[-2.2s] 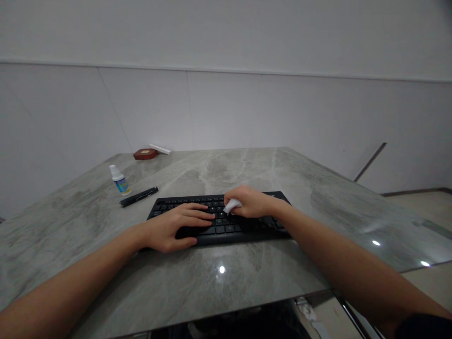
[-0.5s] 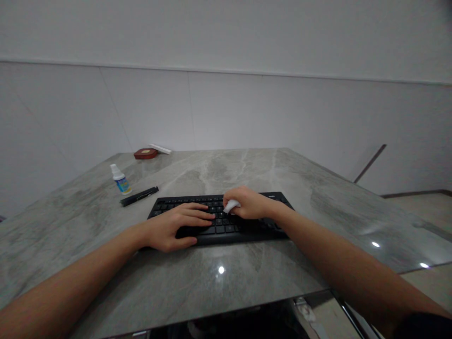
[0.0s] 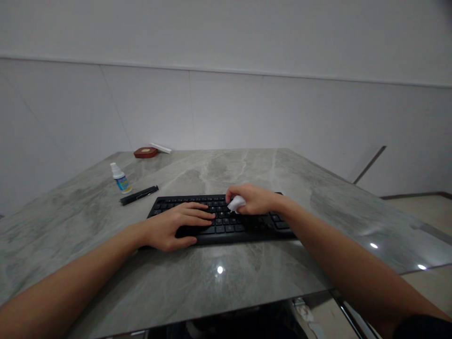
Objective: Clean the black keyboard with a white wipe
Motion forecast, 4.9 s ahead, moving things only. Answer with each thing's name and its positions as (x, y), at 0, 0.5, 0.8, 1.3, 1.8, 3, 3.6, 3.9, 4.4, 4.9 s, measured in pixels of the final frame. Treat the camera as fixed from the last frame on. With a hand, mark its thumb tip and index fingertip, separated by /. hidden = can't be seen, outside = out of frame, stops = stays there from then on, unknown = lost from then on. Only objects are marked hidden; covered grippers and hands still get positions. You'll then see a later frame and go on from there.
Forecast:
white wipe: (236, 202) (237, 207) (236, 205) (236, 205) (233, 204) (232, 211) (235, 210) (233, 206) stops
right hand: (243, 210)/(229, 205) (245, 213)/(229, 209) (245, 214)/(232, 212) (243, 211)/(231, 210) (238, 210)/(228, 210) (240, 216)/(226, 214) (240, 216)/(230, 215) (236, 212)/(227, 210) (238, 210)/(227, 207) (236, 211)/(226, 206)

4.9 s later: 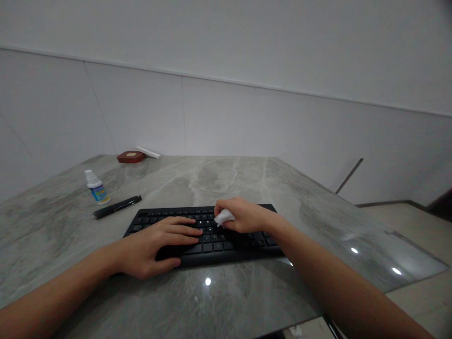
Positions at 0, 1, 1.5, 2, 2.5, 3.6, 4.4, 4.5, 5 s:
white wipe: (224, 217) (225, 214) (221, 217) (224, 221) (231, 217) (238, 214) (227, 217) (227, 217) (239, 216)
right hand: (226, 225)/(216, 219) (225, 223)/(216, 216) (223, 225)/(215, 220) (227, 227)/(217, 223) (237, 226)/(227, 222) (244, 222)/(232, 216) (232, 222)/(222, 220) (231, 222)/(221, 219) (246, 226)/(234, 219)

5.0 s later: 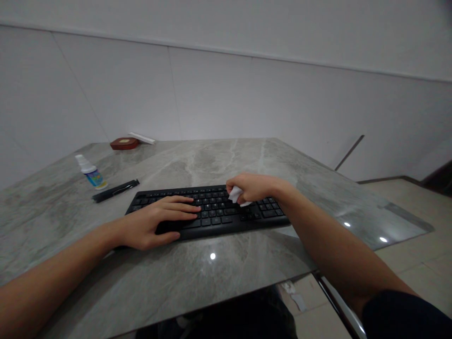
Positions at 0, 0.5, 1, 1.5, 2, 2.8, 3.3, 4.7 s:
white wipe: (236, 194) (234, 196) (224, 196) (236, 197) (235, 196) (224, 198) (223, 192) (232, 192)
right hand: (242, 202)/(231, 197) (240, 205)/(229, 199) (227, 202)/(220, 202) (245, 203)/(228, 199) (244, 202)/(228, 198) (230, 204)/(217, 203) (225, 198)/(215, 193) (238, 199)/(226, 192)

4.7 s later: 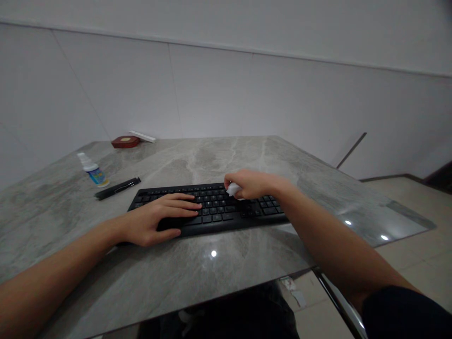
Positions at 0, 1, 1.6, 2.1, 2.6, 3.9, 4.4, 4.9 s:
right hand: (239, 196)/(227, 190) (233, 199)/(218, 193) (244, 194)/(228, 190) (237, 196)/(223, 193) (229, 197)/(217, 194) (234, 196)/(222, 198) (233, 195)/(220, 196) (237, 196)/(225, 194)

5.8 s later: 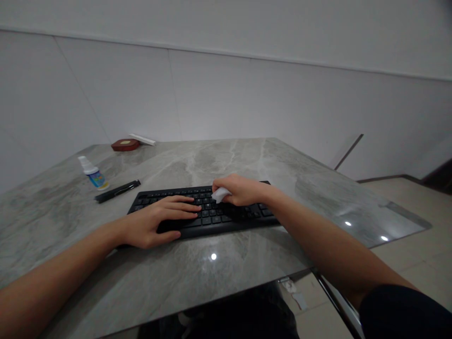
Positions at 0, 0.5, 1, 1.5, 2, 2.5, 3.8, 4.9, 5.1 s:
white wipe: (220, 194) (233, 191) (236, 197) (228, 197) (221, 195) (221, 195) (233, 197) (225, 196) (231, 194)
right hand: (226, 199)/(214, 196) (241, 196)/(226, 196) (243, 203)/(229, 203) (236, 204)/(225, 206) (226, 198)/(217, 201) (225, 200)/(218, 201) (242, 202)/(228, 203) (230, 200)/(222, 202) (239, 200)/(229, 201)

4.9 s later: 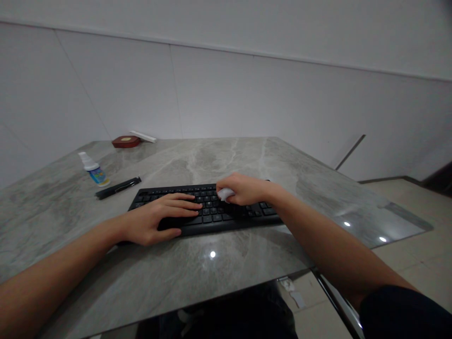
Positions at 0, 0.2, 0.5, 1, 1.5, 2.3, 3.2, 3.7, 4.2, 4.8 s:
white wipe: (225, 194) (232, 192) (235, 191) (226, 193) (224, 195) (232, 191) (227, 175) (284, 186) (281, 187) (257, 191)
black keyboard: (205, 207) (205, 207) (205, 207) (205, 207) (205, 207) (205, 207) (205, 207) (205, 207) (205, 207) (171, 220)
right hand: (230, 199)/(223, 201) (240, 198)/(230, 200) (243, 197)/(233, 198) (232, 197)/(226, 201) (228, 201)/(221, 203) (240, 197)/(231, 199) (229, 181)/(219, 179) (274, 185)/(270, 186) (272, 186)/(263, 184) (247, 191)/(234, 181)

